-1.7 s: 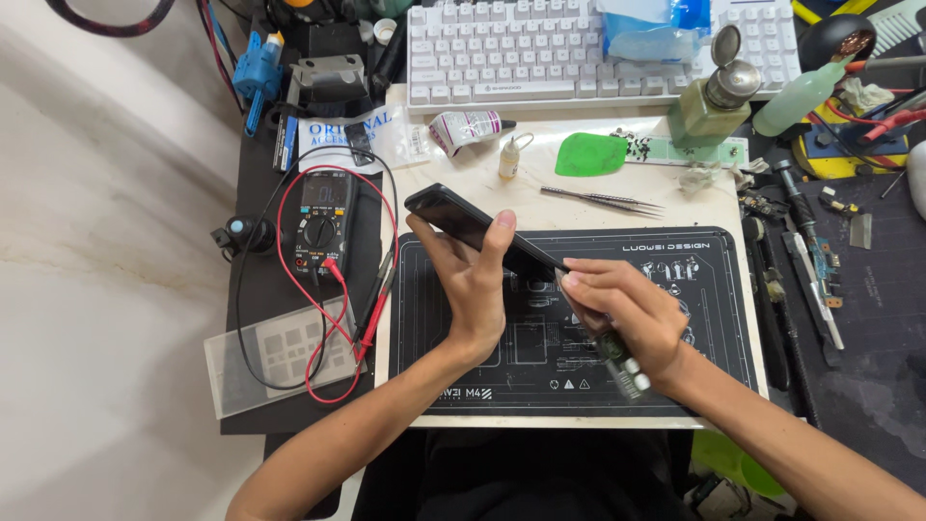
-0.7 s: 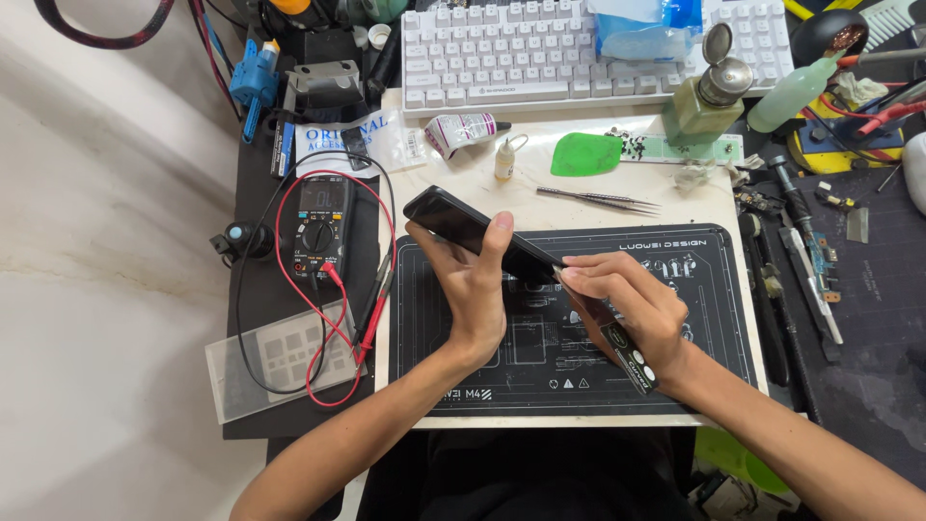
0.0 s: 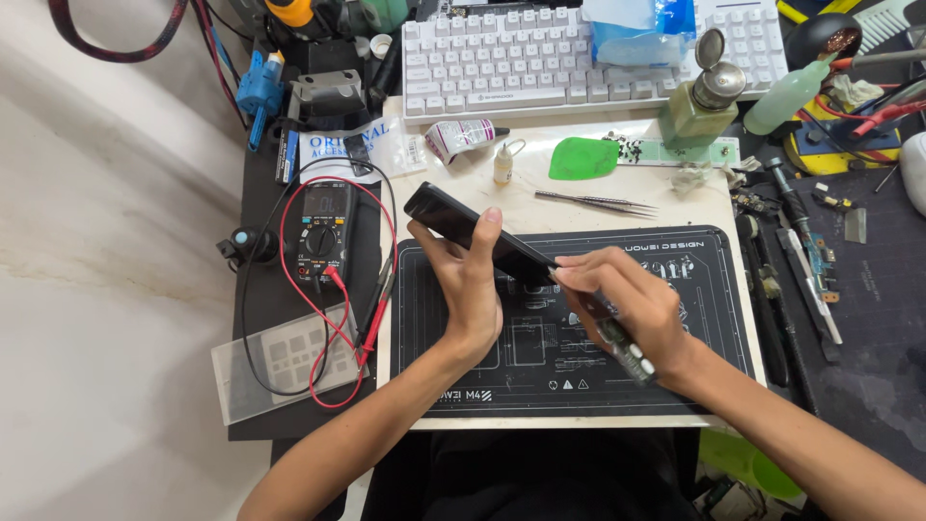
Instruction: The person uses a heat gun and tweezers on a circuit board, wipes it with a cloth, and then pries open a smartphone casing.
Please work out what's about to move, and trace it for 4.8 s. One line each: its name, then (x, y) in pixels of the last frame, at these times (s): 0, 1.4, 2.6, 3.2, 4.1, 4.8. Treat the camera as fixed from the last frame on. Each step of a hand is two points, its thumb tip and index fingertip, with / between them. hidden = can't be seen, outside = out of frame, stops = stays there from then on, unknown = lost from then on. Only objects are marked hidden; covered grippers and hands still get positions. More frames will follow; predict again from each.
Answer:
black smartphone: (480, 234) (479, 234) (500, 235) (515, 254) stops
metal pry blade with black printed handle: (608, 330) (625, 310) (637, 284) hidden hidden hidden
left hand: (493, 219)/(440, 195) (498, 220)/(427, 190) (514, 216)/(472, 191) (545, 228)/(507, 211) (548, 220)/(508, 202) (557, 226)/(511, 209)
right hand: (564, 285)/(567, 273) (561, 274)/(567, 266) (619, 294)/(645, 258) (566, 312)/(545, 270) (561, 301)/(541, 271) (560, 293)/(545, 278)

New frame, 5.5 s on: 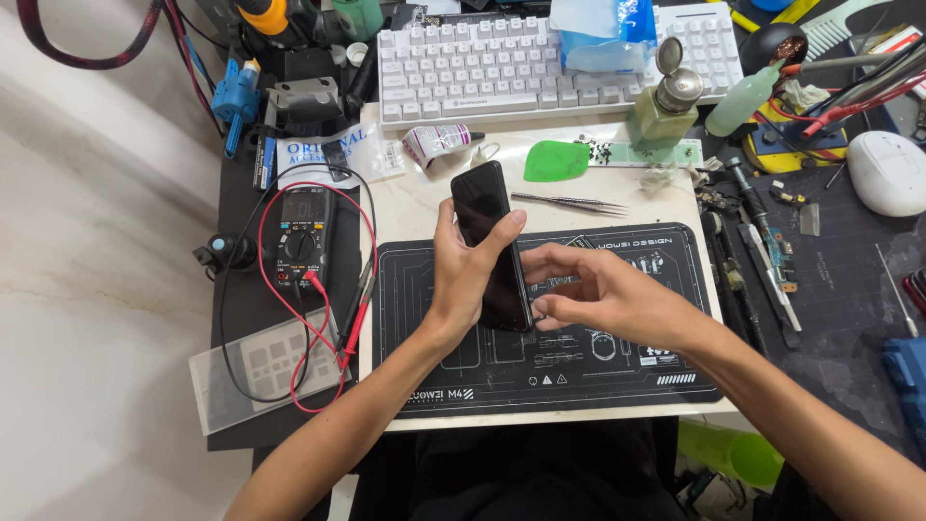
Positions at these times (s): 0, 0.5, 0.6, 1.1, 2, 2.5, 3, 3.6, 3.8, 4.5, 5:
black smartphone: (492, 247) (489, 247) (490, 247) (488, 246) (493, 245) (488, 242) (492, 246) (505, 256) (513, 266) (516, 276) (517, 275)
left hand: (517, 218)/(493, 199) (514, 217)/(489, 200) (514, 217)/(489, 200) (515, 217)/(486, 198) (518, 217)/(488, 202) (514, 215)/(484, 202) (525, 219)/(485, 205) (498, 204)/(504, 213) (511, 211)/(511, 215) (522, 218)/(526, 224) (525, 218)/(529, 223)
right hand: (542, 302)/(512, 272) (534, 306)/(510, 271) (534, 307)/(510, 272) (532, 309)/(508, 272) (532, 311)/(515, 270) (529, 299)/(514, 262) (533, 287)/(520, 274) (539, 254)/(528, 243) (550, 236)/(541, 199) (577, 225)/(562, 193) (565, 185)/(572, 151)

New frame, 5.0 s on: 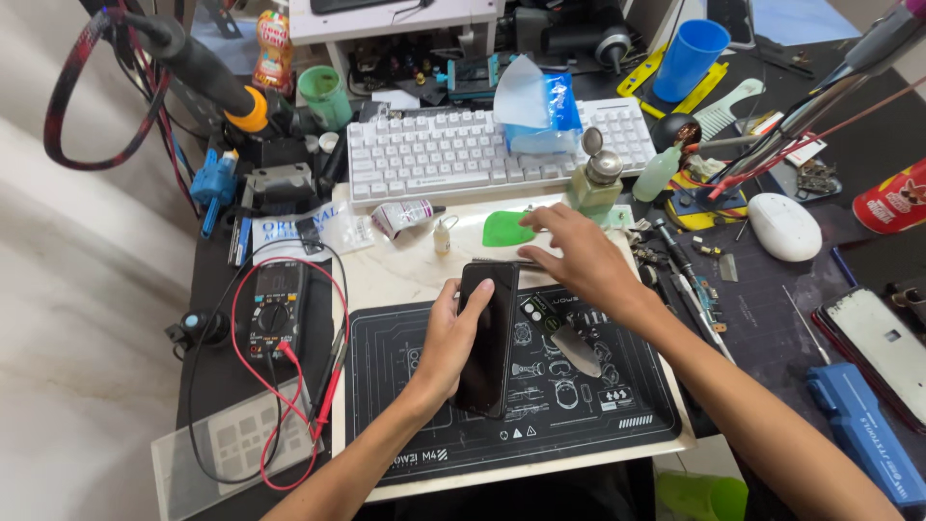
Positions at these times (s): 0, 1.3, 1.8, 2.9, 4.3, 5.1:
black smartphone: (485, 337) (485, 340) (487, 339) (517, 377) (516, 380) (520, 385)
green plastic pry card: (508, 229) (577, 288) (561, 321) (617, 356) (570, 364) (532, 335)
left hand: (488, 284)/(492, 289) (485, 288)/(488, 286) (485, 290)/(487, 287) (491, 363)/(455, 310) (552, 471)/(506, 333) (551, 473)/(505, 341)
right hand: (521, 254)/(525, 224) (543, 315)/(581, 290) (571, 345)/(572, 304) (592, 368)/(598, 371) (555, 361)/(559, 362) (519, 327)/(527, 329)

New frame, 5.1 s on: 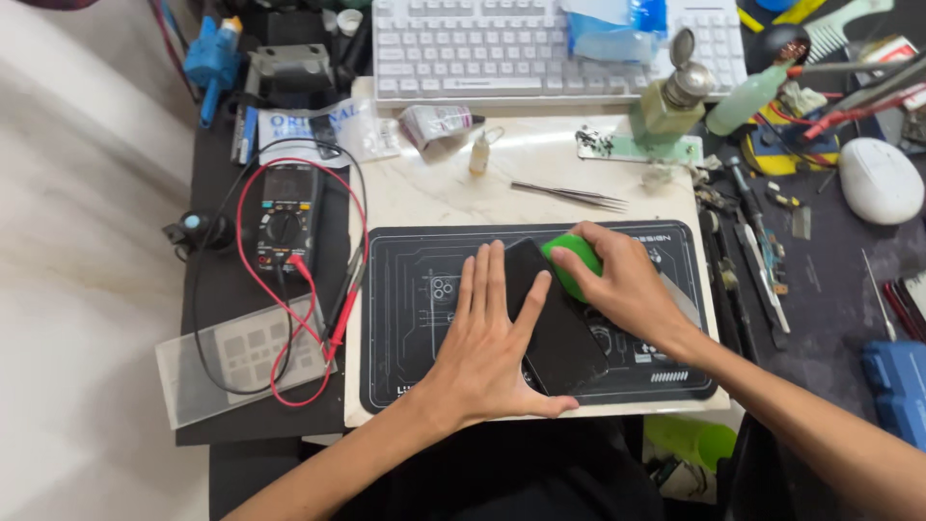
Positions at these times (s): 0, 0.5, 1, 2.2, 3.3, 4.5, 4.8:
black smartphone: (550, 317) (509, 313) (513, 308) (553, 325) (507, 308) stops
green plastic pry card: (573, 265) (626, 270) (639, 313) (675, 295) (619, 283) (601, 267) (605, 267)
left hand: (573, 408)/(539, 268) (499, 396)/(529, 274) (557, 302)/(512, 228) (588, 377)/(569, 252) (577, 334)/(552, 246) (577, 340)/(555, 245) (574, 337)/(572, 236)
right hand: (555, 254)/(561, 256) (606, 262)/(603, 270) (620, 307)/(627, 288) (645, 311)/(642, 264) (601, 282)/(595, 277) (587, 259)/(588, 261) (584, 256)/(580, 265)

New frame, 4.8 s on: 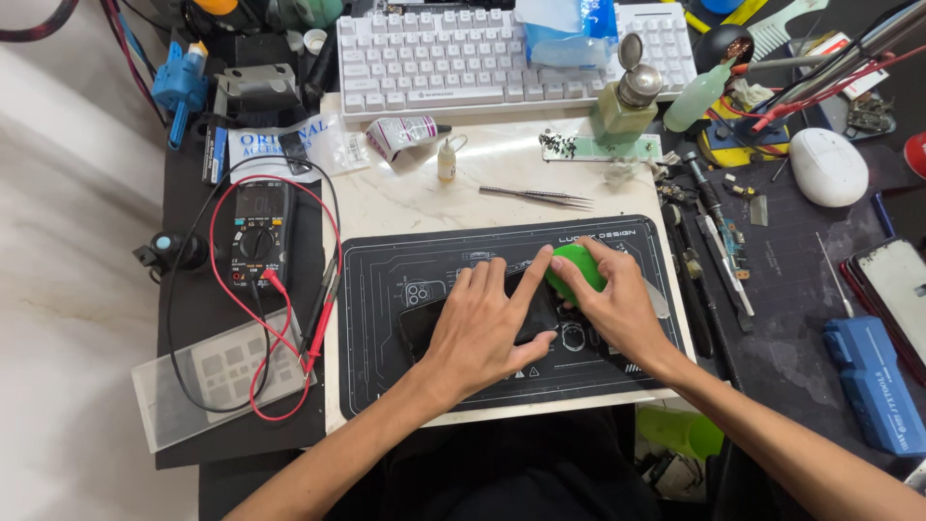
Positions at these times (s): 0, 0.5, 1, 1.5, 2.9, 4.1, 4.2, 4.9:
black smartphone: (479, 316) (476, 321) (473, 323) (476, 334) (484, 335) (482, 333) (485, 335) (473, 331)
green plastic pry card: (574, 271) (570, 266) (568, 267) (584, 316) (557, 289) (525, 288) (527, 286) (467, 273)
left hand: (549, 339)/(540, 243) (547, 341)/(535, 247) (543, 351)/(526, 259) (537, 381)/(531, 294) (515, 379)/(451, 289) (515, 378)/(433, 286) (515, 379)/(433, 286) (454, 369)/(395, 278)
right hand: (554, 261)/(552, 270) (547, 260)/(548, 264) (549, 266)/(550, 274) (565, 306)/(569, 319) (540, 300)/(551, 300) (510, 303)/(525, 294) (510, 300)/(528, 292) (454, 291)/(465, 282)

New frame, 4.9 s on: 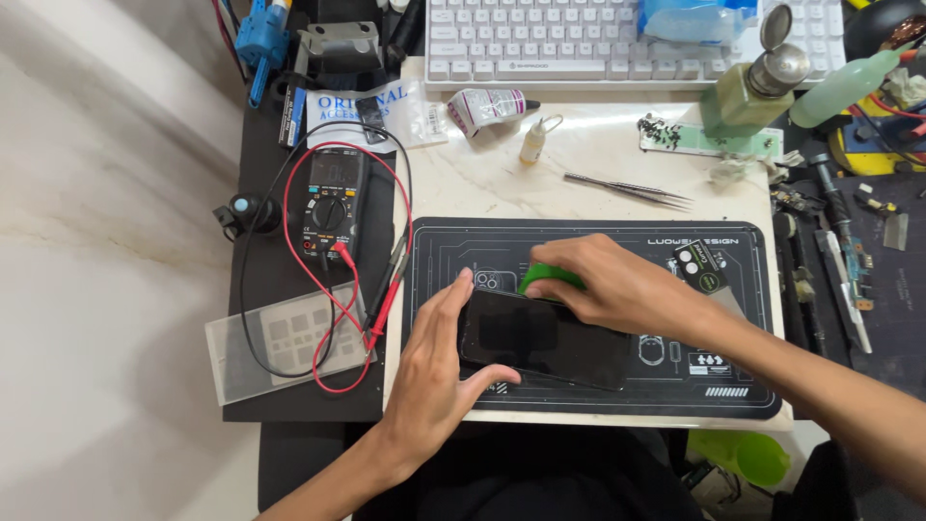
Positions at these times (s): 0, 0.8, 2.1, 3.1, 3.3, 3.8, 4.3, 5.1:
black smartphone: (544, 340) (545, 341) (651, 288) (663, 297) (663, 299) (666, 297) (668, 296) (660, 301)
green plastic pry card: (548, 279) (483, 258) (608, 268) stops
left hand: (516, 376)/(466, 274) (520, 372)/(460, 290) (691, 354)/(637, 199) (690, 364)/(668, 221) (689, 365)/(668, 223) (684, 363)/(670, 220) (677, 360)/(667, 222) (684, 366)/(669, 223)
right hand: (527, 294)/(539, 284) (469, 265)/(481, 252) (654, 388)/(633, 307) (664, 380)/(670, 273) (664, 381)/(671, 275) (673, 378)/(672, 273) (680, 378)/(674, 276) (660, 385)/(670, 277)

